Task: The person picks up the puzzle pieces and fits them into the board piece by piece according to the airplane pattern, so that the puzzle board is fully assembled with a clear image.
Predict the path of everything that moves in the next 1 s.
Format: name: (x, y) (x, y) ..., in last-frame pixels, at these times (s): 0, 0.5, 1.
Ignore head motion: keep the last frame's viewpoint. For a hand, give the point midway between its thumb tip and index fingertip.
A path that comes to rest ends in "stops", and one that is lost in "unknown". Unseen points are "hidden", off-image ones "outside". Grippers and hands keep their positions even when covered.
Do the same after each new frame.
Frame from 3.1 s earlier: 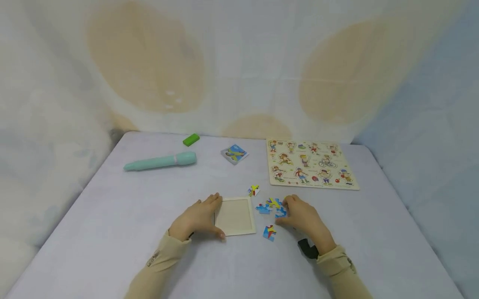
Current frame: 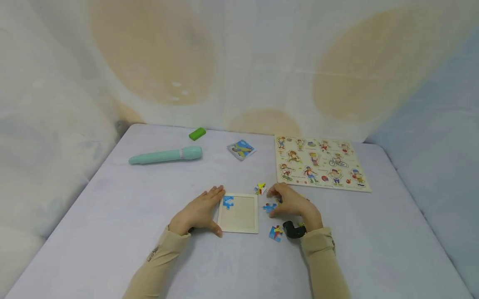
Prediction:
blue sky edge puzzle piece: (269, 208) (270, 200) (269, 192)
right hand: (269, 204) (268, 200) (268, 186)

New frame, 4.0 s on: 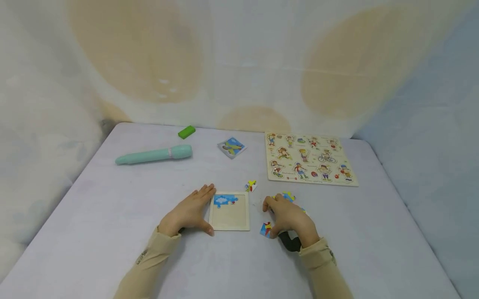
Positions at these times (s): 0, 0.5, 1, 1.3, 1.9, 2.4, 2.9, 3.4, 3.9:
corner puzzle piece with red tail fin: (266, 229) (259, 206) (242, 199) (240, 201) (240, 200) (240, 200) (240, 200) hidden hidden
yellow, red and white puzzle piece: (251, 186) (251, 186) (251, 185) (252, 185) (252, 184) (254, 187) (255, 189) (230, 219) (227, 221)
right hand: (267, 222) (258, 207) (242, 191) (240, 196) (248, 190) (253, 188) (258, 187) (233, 215) (230, 219)

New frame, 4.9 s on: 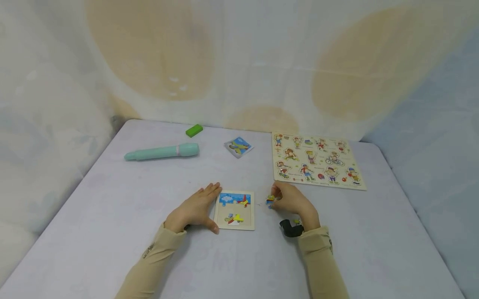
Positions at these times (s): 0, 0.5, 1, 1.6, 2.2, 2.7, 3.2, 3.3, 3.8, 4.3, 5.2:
blue puzzle piece with yellow and red stripe: (271, 200) (259, 199) (243, 206) (245, 208) stops
yellow fuselage puzzle piece: hidden hidden (286, 201) (286, 201) (285, 200) (285, 200) (269, 187) (261, 186) (241, 197) (244, 197) (236, 207)
right hand: (273, 201) (260, 196) (243, 202) (244, 201) (260, 191) (284, 200) (266, 186) (260, 186) (240, 192) (242, 191) (236, 201)

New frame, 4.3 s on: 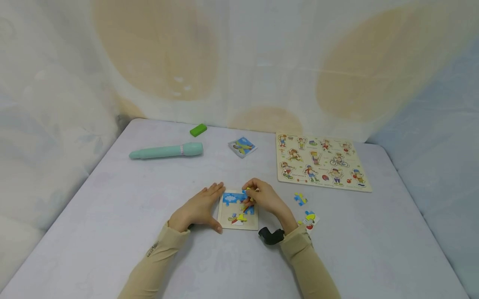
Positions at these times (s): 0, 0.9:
yellow fuselage puzzle piece: (247, 198) (239, 207)
right hand: (245, 191) (239, 201)

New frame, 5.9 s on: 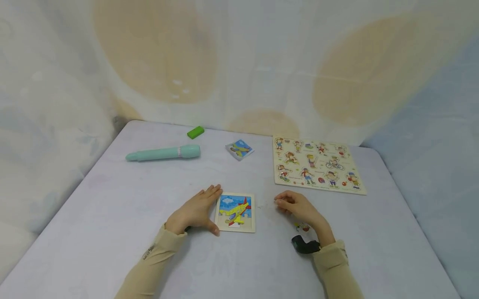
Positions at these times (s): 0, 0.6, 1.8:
corner puzzle piece with red nose: (304, 228) (304, 225) (283, 200)
right hand: (276, 201) (299, 227) (282, 202)

